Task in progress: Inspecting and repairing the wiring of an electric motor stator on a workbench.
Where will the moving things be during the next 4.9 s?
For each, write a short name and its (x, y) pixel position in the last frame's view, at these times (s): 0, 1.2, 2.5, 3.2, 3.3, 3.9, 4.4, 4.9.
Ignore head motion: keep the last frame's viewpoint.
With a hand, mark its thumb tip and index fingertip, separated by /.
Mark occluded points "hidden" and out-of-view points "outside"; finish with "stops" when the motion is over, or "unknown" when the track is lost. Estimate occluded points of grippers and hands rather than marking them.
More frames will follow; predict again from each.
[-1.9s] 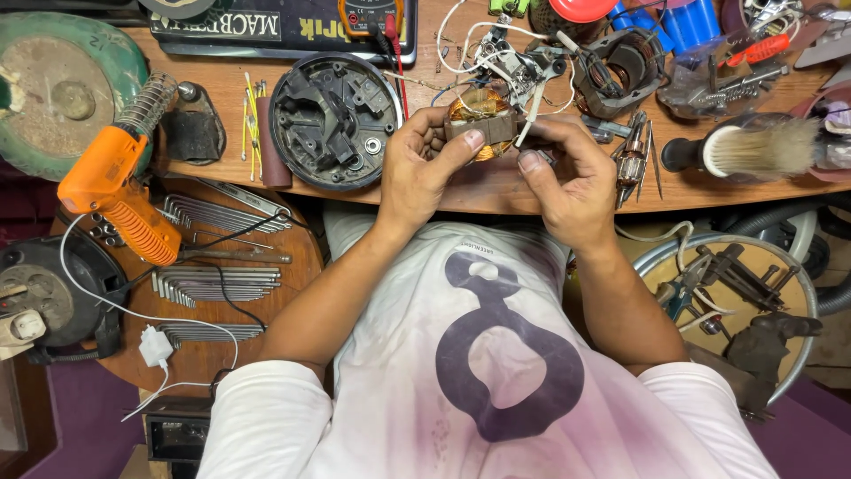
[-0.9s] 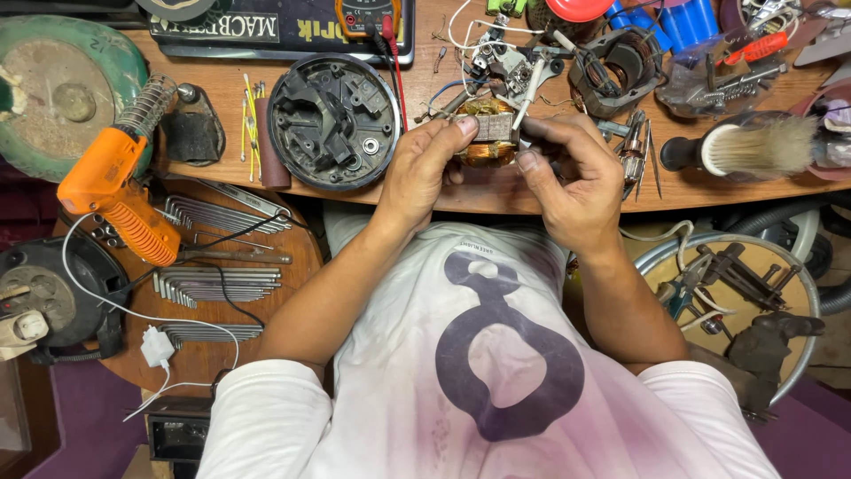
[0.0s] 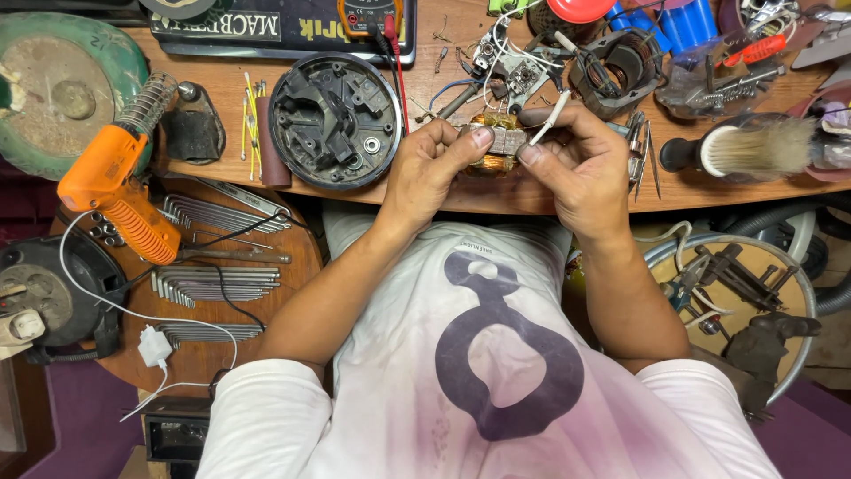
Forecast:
left hand: (482, 133)/(471, 153) (477, 138)/(471, 162) (483, 142)/(473, 162) (479, 142)/(475, 156) (479, 143)/(476, 154) (482, 149)/(485, 145) (476, 154)/(491, 138) (483, 160)/(486, 137)
right hand: (521, 147)/(528, 117) (525, 129)/(523, 134) (536, 124)/(530, 129) (536, 135)/(533, 136) (538, 135)/(534, 136) (536, 147)/(535, 143) (526, 159)/(525, 152) (540, 149)/(537, 143)

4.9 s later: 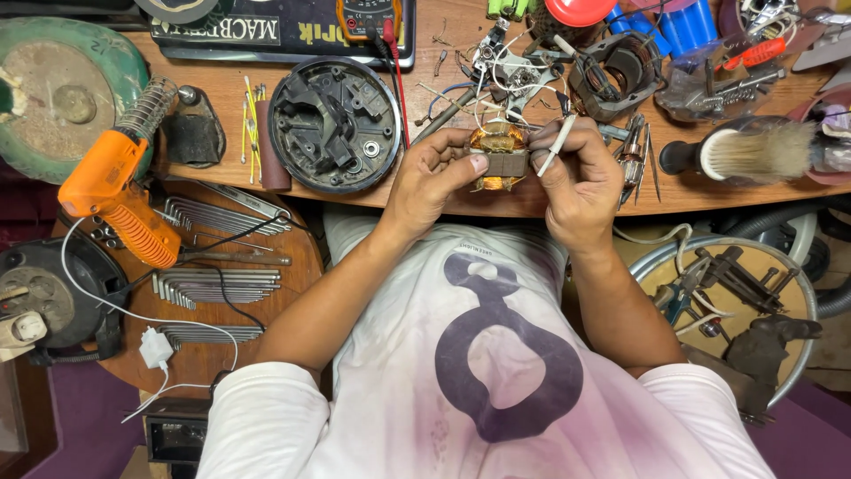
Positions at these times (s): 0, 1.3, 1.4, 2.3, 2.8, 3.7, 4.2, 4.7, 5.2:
copper-wound motor stator with white leads: (500, 157) (493, 160) (494, 159) (496, 145) (497, 147) (498, 145) (509, 142) (508, 137) (500, 130)
left hand: (484, 162)/(486, 139) (475, 157)/(487, 143) (473, 157)/(487, 141) (498, 181)/(469, 117) (491, 185)/(480, 137) (479, 172)/(482, 144) (487, 180)/(483, 140) (486, 171)/(480, 132) (471, 155)/(467, 118)
right hand: (540, 151)/(538, 145) (527, 160)/(529, 152) (527, 162)/(529, 153) (566, 159)/(573, 137) (619, 155)/(589, 158) (573, 172)/(536, 175) (586, 162)/(553, 149) (571, 175)/(554, 169) (528, 200)/(517, 187)

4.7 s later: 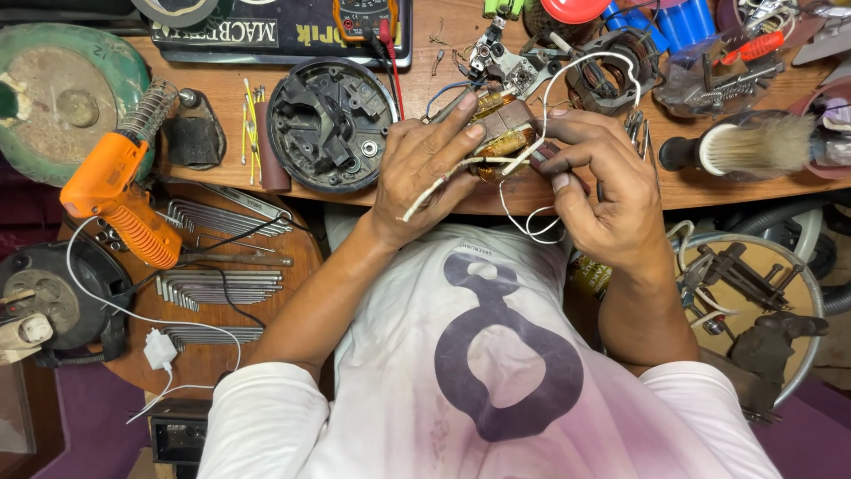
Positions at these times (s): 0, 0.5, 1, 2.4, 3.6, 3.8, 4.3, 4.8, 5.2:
copper-wound motor stator with white leads: (501, 134) (493, 127) (504, 131) (487, 160) stops
left hand: (483, 169)/(476, 130) (469, 155)/(463, 117) (480, 172)/(482, 127) (482, 190)/(475, 139) (465, 201)/(451, 158) (479, 187)/(478, 174) (451, 174)/(449, 169) (445, 177)/(436, 165) (454, 182)/(447, 166)
right hand: (568, 172)/(551, 167) (524, 198)/(513, 184) (532, 190)/(517, 182) (547, 147)/(522, 149) (509, 165)/(505, 150) (491, 166)/(488, 148) (510, 137)/(503, 120) (510, 130)/(509, 123) (504, 150)/(492, 130)

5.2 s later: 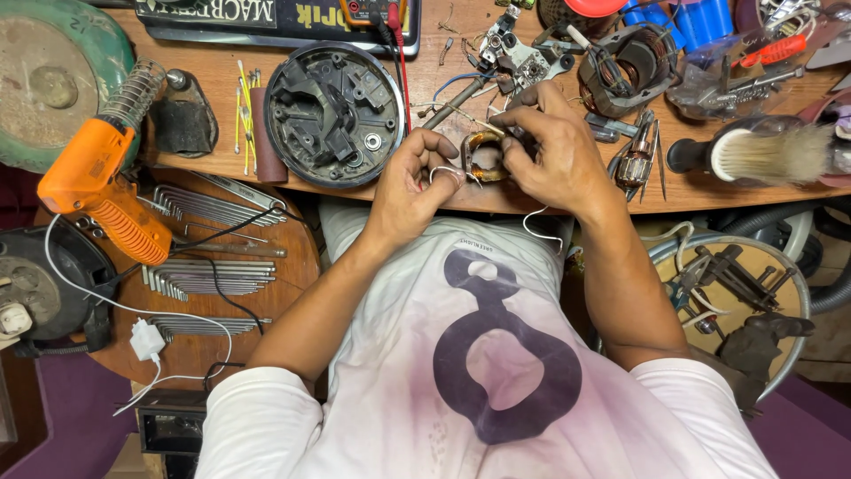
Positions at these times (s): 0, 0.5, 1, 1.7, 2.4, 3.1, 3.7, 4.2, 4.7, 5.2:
left hand: (457, 175)/(451, 158) (422, 128)/(458, 145) (426, 104)/(474, 111) (428, 116)/(459, 109) (424, 115)/(461, 112) (436, 135)/(431, 116) (440, 123)/(432, 119) (450, 131)/(446, 126) (441, 126)/(434, 126) (422, 113)/(416, 116)
right hand: (510, 143)/(498, 121) (561, 110)/(548, 103) (526, 131)/(514, 106) (528, 132)/(518, 106) (518, 127)/(513, 97) (495, 131)/(506, 127) (474, 114)/(469, 95) (463, 117)/(465, 110) (449, 118)/(455, 115) (455, 113)/(448, 103)

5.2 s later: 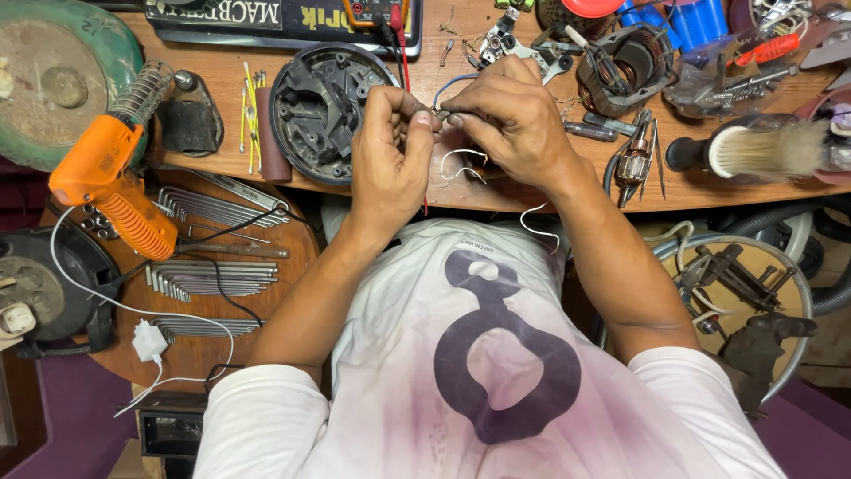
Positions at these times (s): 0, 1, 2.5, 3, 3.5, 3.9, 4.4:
left hand: (421, 115)/(416, 118) (475, 163)/(484, 152) (486, 177)/(483, 169) (482, 172)/(481, 167) (487, 183)/(486, 171) stops
right hand: (454, 115)/(447, 106) (490, 166)/(494, 164) (498, 165)/(496, 171) (497, 177)/(497, 172) (501, 176)/(497, 184) (497, 183)/(498, 175) (512, 180)/(498, 172)

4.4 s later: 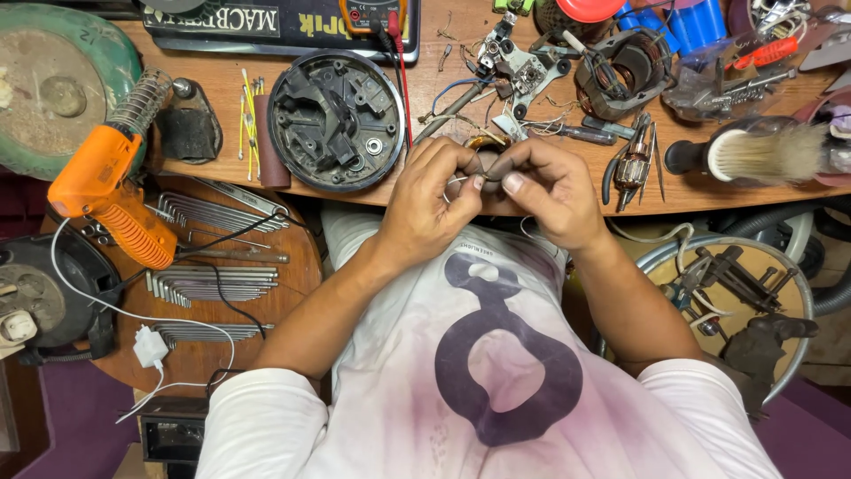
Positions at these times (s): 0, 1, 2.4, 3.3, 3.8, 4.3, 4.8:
right hand: (508, 180)/(494, 172) (499, 188)/(497, 180) (506, 179)/(522, 147) (506, 168)/(526, 140) (491, 169)/(521, 147) (493, 175)/(519, 157) (492, 169)/(518, 153)

